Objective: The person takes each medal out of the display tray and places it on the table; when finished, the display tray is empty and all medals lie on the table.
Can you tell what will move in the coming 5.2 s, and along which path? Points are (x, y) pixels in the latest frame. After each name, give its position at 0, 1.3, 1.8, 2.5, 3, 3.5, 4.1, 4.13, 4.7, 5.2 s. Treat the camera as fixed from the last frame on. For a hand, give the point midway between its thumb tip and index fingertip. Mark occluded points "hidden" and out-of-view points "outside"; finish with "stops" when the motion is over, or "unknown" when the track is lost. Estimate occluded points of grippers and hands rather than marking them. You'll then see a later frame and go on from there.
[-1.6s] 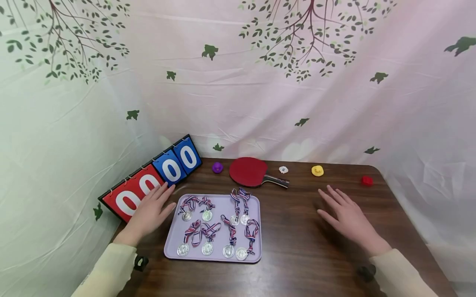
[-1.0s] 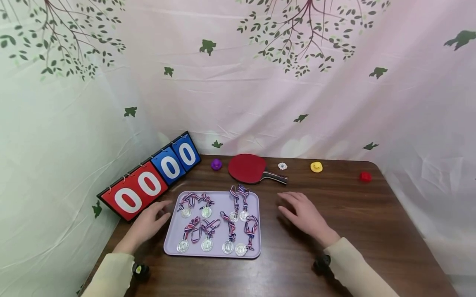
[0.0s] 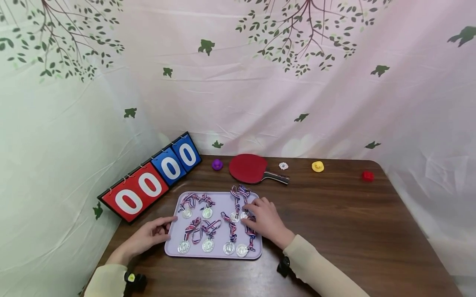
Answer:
silver medal with striped ribbon: (244, 215) (245, 213) (254, 209) (283, 211) stops
right hand: (246, 217) (245, 214) (256, 209) (284, 212) (284, 213) (257, 211) (235, 217) stops

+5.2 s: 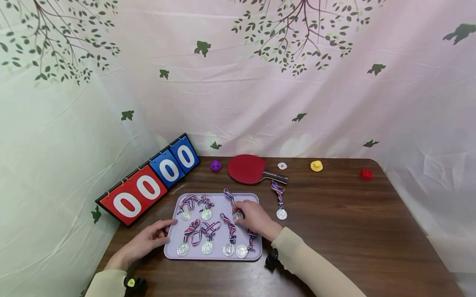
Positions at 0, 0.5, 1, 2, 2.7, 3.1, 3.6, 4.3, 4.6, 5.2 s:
silver medal with striped ribbon: (238, 216) (240, 213) (246, 212) (302, 209) stops
right hand: (238, 220) (240, 215) (247, 213) (307, 210) (305, 211) (285, 217) (249, 245) (247, 253) (247, 247) (249, 240)

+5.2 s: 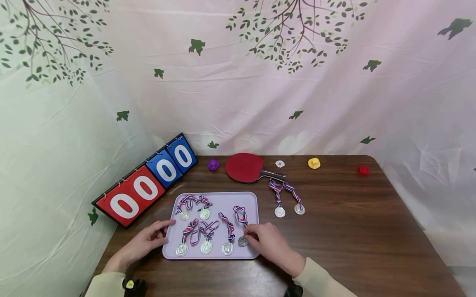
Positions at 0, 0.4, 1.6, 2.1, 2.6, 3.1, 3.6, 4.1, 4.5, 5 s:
silver medal with striped ribbon: (243, 241) (250, 232) (310, 205) (319, 208) stops
silver medal with striped ribbon: (228, 248) (228, 248) (228, 248) (228, 248) (228, 248) (228, 248) (228, 248) (228, 249) (233, 248) (238, 243)
right hand: (247, 239) (252, 231) (315, 205) (325, 208) (323, 207) (272, 216) (230, 246) (229, 251) (234, 249) (239, 243)

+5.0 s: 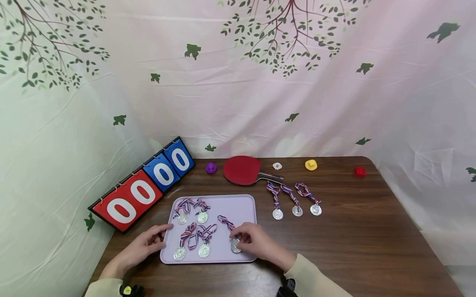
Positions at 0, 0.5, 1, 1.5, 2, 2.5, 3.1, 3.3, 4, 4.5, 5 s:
silver medal with striped ribbon: (236, 246) (246, 233) (286, 209) (326, 204) (337, 210) stops
right hand: (237, 245) (248, 231) (292, 208) (332, 202) (343, 209) (342, 204) (272, 201) (248, 207) (202, 217) (205, 217) (212, 218)

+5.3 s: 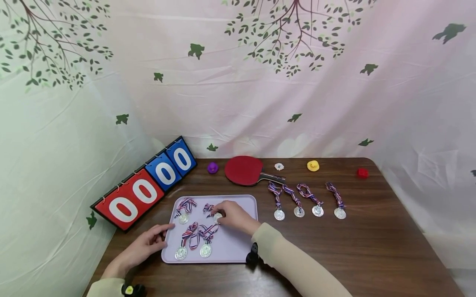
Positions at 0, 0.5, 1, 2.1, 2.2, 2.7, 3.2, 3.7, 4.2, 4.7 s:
gold medal with striped ribbon: (219, 218) (231, 220) (263, 225) (279, 245) stops
gold medal with striped ribbon: (205, 250) (205, 250) (205, 250) (205, 250) (205, 250) (205, 250) (205, 250) (208, 250) (215, 250) (222, 249)
right hand: (217, 219) (232, 221) (266, 226) (279, 241) (275, 238) (229, 247) (203, 252) (206, 251) (214, 253) (218, 254)

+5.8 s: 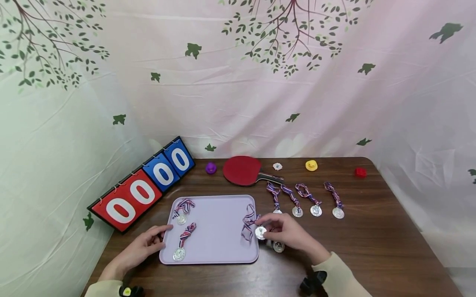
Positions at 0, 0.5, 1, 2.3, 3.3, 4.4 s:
gold medal with striped ribbon: (261, 233) (296, 229) (305, 240) stops
gold medal with striped ribbon: (178, 254) (178, 254) (178, 254) (178, 254) (178, 254) (189, 255)
right hand: (264, 232) (301, 229) (309, 240) (253, 235) (181, 256) (188, 258)

